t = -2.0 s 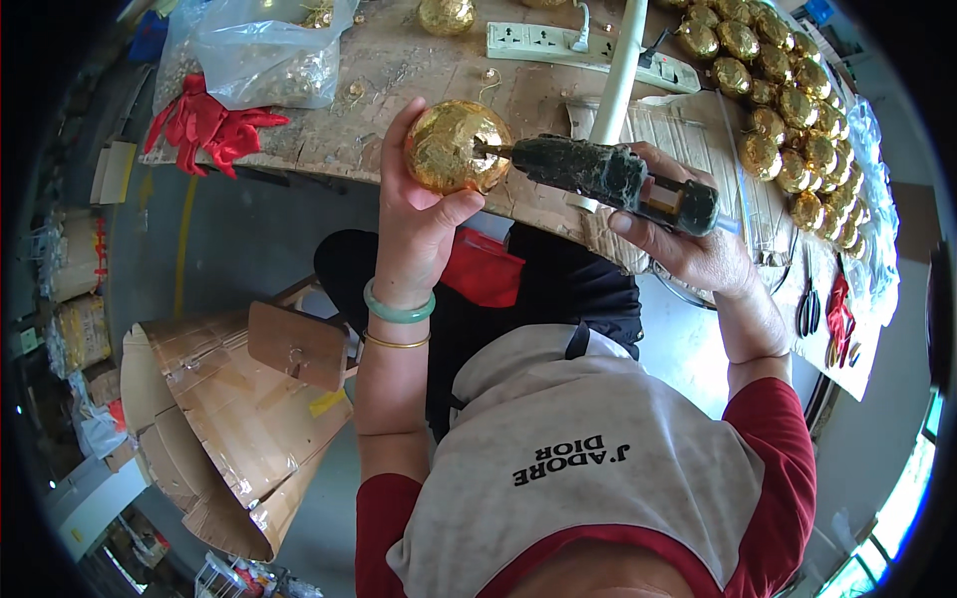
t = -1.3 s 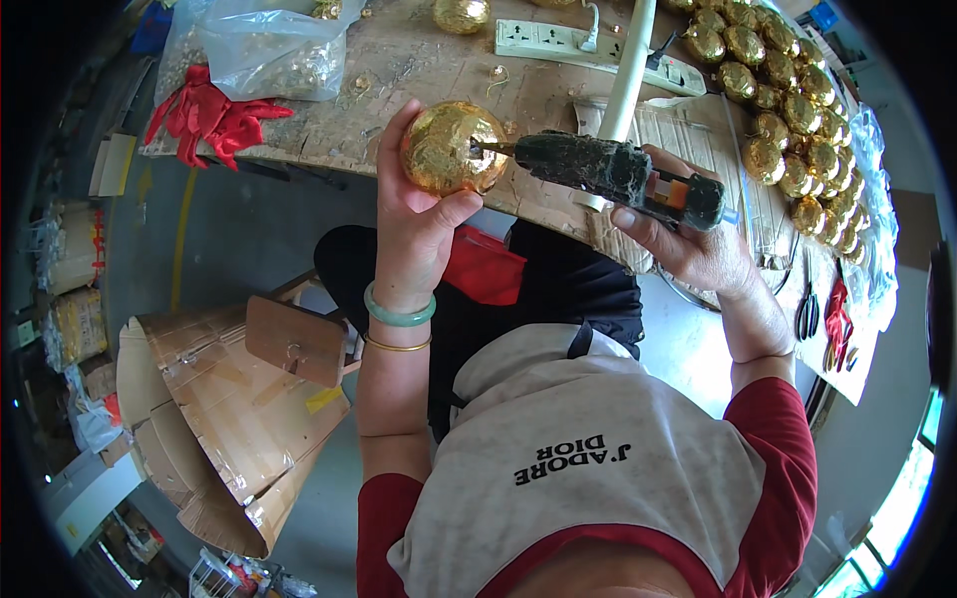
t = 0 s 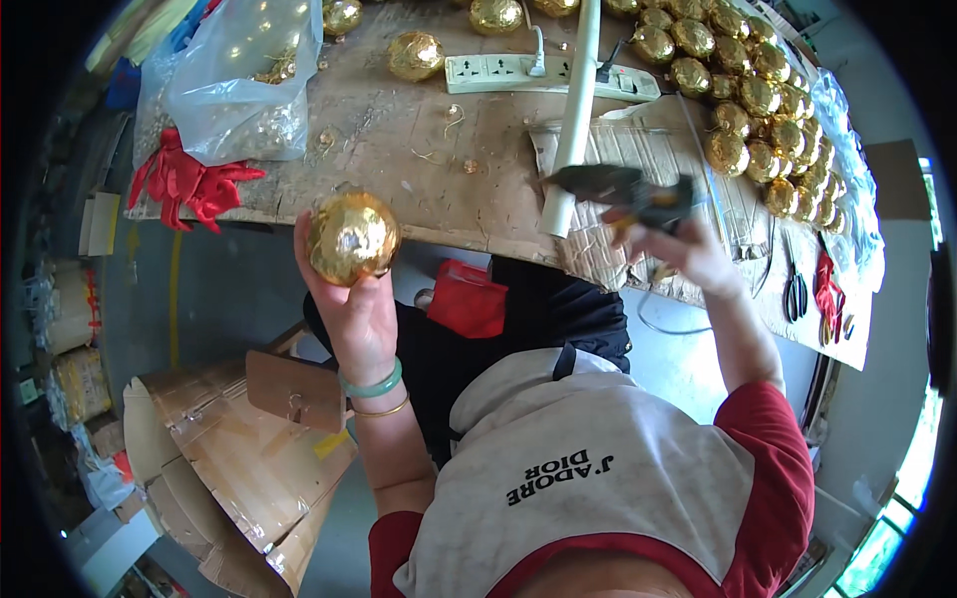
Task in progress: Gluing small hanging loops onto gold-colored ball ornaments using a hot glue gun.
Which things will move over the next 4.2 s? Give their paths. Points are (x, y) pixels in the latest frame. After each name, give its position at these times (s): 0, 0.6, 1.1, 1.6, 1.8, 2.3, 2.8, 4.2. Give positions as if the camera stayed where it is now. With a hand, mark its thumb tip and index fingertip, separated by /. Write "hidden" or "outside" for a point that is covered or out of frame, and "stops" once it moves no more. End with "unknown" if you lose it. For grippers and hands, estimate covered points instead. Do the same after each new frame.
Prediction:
hot glue gun: (621, 191) (681, 175) hidden hidden hidden (678, 196) stops
gold ball ornament: (351, 238) (417, 310) (384, 324) (380, 304) (379, 304) (381, 263) (383, 262) (350, 282)
gold cap with hanging loop: (453, 111) (453, 111) (453, 111) (457, 108) (454, 101) (453, 148) (438, 227) (419, 209)
left hand: (372, 278)/(310, 210) (441, 335)/(386, 279) (410, 348)/(354, 299) (400, 329)/(349, 280) (400, 332)/(348, 279) (359, 335)/(361, 192) (305, 322)/(362, 215) (282, 335)/(348, 215)
right hand: (634, 228)/(622, 216) (702, 187)/(716, 201) (475, 110)/(466, 102) (455, 111)/(448, 100) (454, 108)/(451, 97) (463, 166)/(450, 136) (456, 246)/(434, 217) (430, 222)/(404, 203)

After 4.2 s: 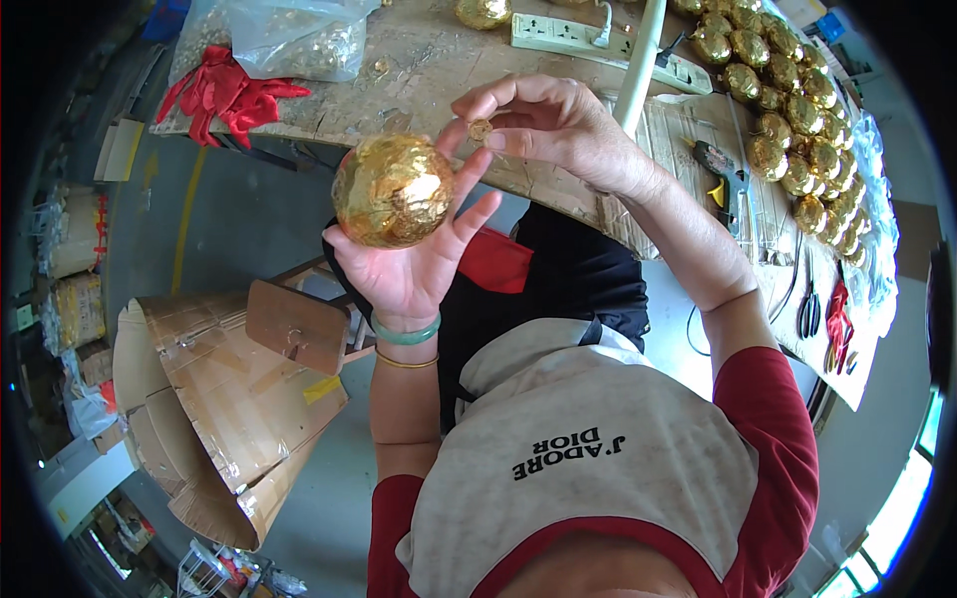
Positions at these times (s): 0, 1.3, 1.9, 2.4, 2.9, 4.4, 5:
gold ball ornament: (393, 190) (401, 170) (446, 170) (471, 164) (466, 166) (478, 180) (472, 149)
gold cap with hanging loop: (478, 132) (472, 151) (529, 111) (526, 148) (517, 154) (523, 180) (483, 136)
left hand: (310, 231)/(403, 127) (315, 216)/(426, 124) (441, 201)/(427, 128) (498, 201)/(443, 128) (505, 202)/(434, 128) (517, 225)/(449, 134) (471, 177)/(446, 113)
right hand: (489, 144)/(466, 121) (501, 151)/(488, 138) (553, 119)/(541, 102) (558, 150)/(540, 134) (549, 158)/(536, 138) (539, 187)/(528, 165) (567, 110)/(543, 74)

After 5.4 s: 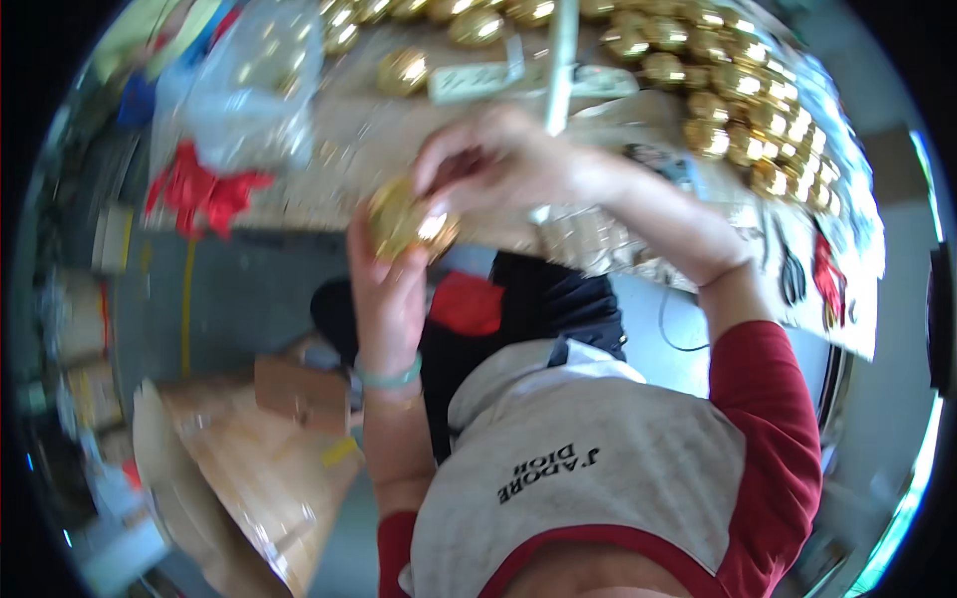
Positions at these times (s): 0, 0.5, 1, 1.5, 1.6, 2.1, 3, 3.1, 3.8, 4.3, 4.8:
hot glue gun: (661, 164) (661, 164) (661, 164) (661, 164) (661, 164) (661, 164) (663, 178) (673, 183) (591, 159) (526, 210) (499, 225)
gold ball ornament: (411, 220) (438, 216) (765, 76) (757, 81) (762, 84) hidden hidden hidden hidden hidden hidden
gold ball ornament: (402, 72) (402, 72) (402, 72) (402, 72) (402, 72) (402, 72) (389, 78) (392, 74) (418, 206) (389, 245) (403, 235)
left hand: (409, 254)/(378, 192) (417, 239)/(409, 185) (367, 255)/(352, 228) (377, 251)/(368, 229) (379, 251)/(371, 229) (365, 252)/(356, 230) (407, 70)/(382, 61) (391, 64)/(380, 62) (452, 238)/(394, 170) (440, 260)/(355, 208) (443, 250)/(381, 202)
right hand: (434, 216)/(419, 197) (450, 266)/(418, 169) (743, 85)/(775, 65) (743, 79)/(768, 69) (753, 82)/(778, 72) (691, 125)/(697, 107) (664, 202)/(681, 203) (672, 205)/(685, 205) (613, 220)/(581, 184) (555, 257)/(526, 220) (535, 259)/(525, 240)

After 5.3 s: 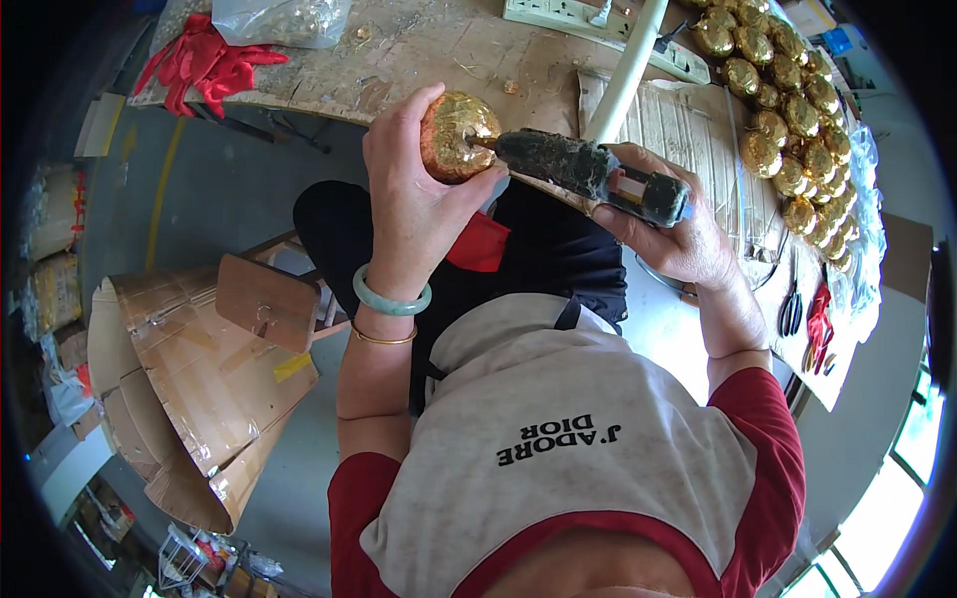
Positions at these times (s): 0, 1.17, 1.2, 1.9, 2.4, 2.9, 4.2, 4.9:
hot glue gun: (576, 166) (592, 155) (591, 154) (675, 165) (723, 163) (731, 159) stops
gold ball ornament: (458, 138) (463, 135) (463, 134) (390, 118) (435, 191) (420, 207) (526, 197) (494, 177)
gold cap with hanging loop: (510, 87) (510, 87) (510, 87) (510, 87) (510, 87) (510, 87) (543, 145) (568, 140)
left hand: (494, 167)/(445, 90) (491, 163)/(445, 87) (493, 163)/(445, 88) (426, 157)/(345, 87) (462, 214)/(397, 155) (453, 234)/(388, 173) (514, 277)/(494, 118) (533, 220)/(465, 115)
right hand: (595, 207)/(599, 166) (598, 204)/(602, 169) (599, 203)/(602, 169) (672, 210)/(655, 186) (717, 173)/(714, 189) (543, 61)/(510, 60) (554, 165)/(544, 151) (602, 140)/(591, 121)

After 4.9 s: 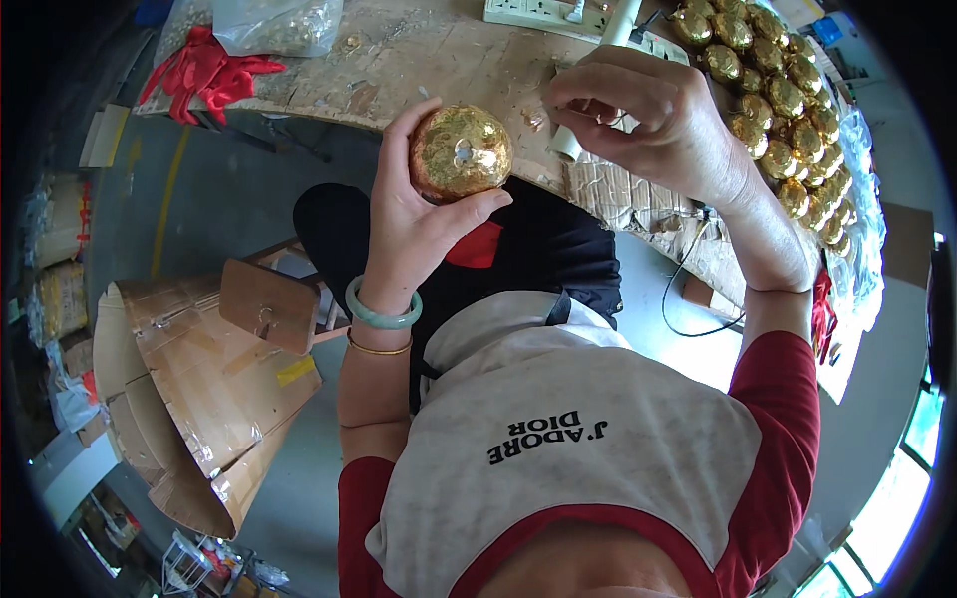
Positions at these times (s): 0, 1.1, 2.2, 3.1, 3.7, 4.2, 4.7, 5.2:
gold ball ornament: (461, 152) (454, 150) (436, 142) (450, 134) (493, 110) (489, 107) (467, 116) (471, 114)
gold cap with hanging loop: (535, 120) (468, 146) (454, 135) (462, 129) (494, 116) (497, 119) hidden hidden
left hand: (508, 198)/(441, 106) (501, 187)/(435, 102) (489, 170)/(412, 93) (501, 170)/(430, 89) (469, 104)/(467, 62) (487, 120)/(460, 60) (458, 131)/(435, 77) (446, 112)/(446, 76)
right hand: (566, 116)/(553, 98) (503, 148)/(483, 122) (485, 144)/(473, 119) (498, 161)/(461, 82) (515, 125)/(486, 69) (510, 106)/(483, 71) (465, 131)/(454, 90) (469, 154)/(464, 68)

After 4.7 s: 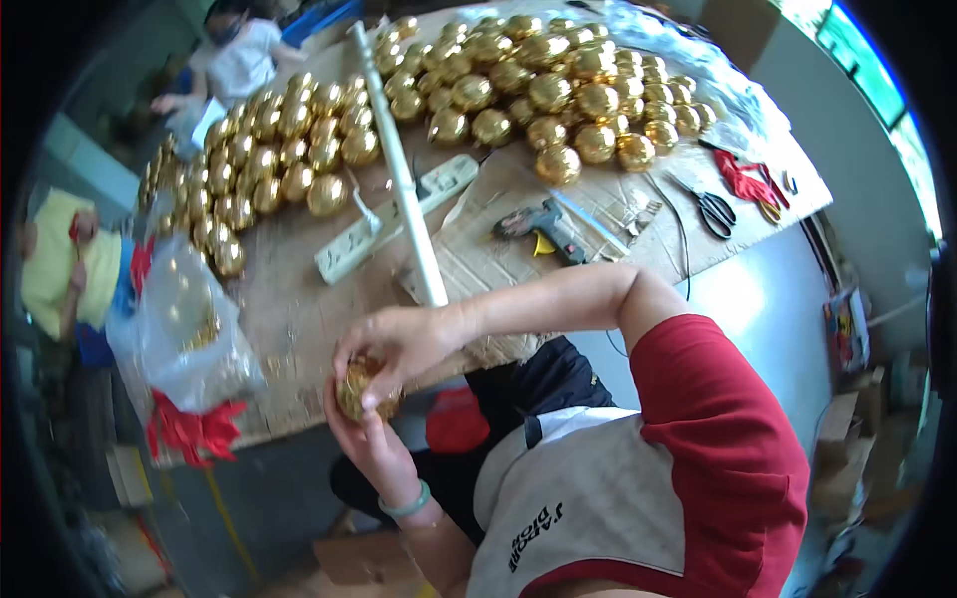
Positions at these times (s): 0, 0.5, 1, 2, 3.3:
gold ball ornament: (366, 389) (370, 377) (553, 25) hidden hidden
left hand: (367, 408)/(331, 373) (353, 396)/(338, 358) (330, 379)/(317, 370) stops
right hand: (371, 406)/(346, 376) (390, 406)/(340, 353) (540, 46)/(551, 7) (578, 133)/(579, 78) (540, 181)/(523, 147)

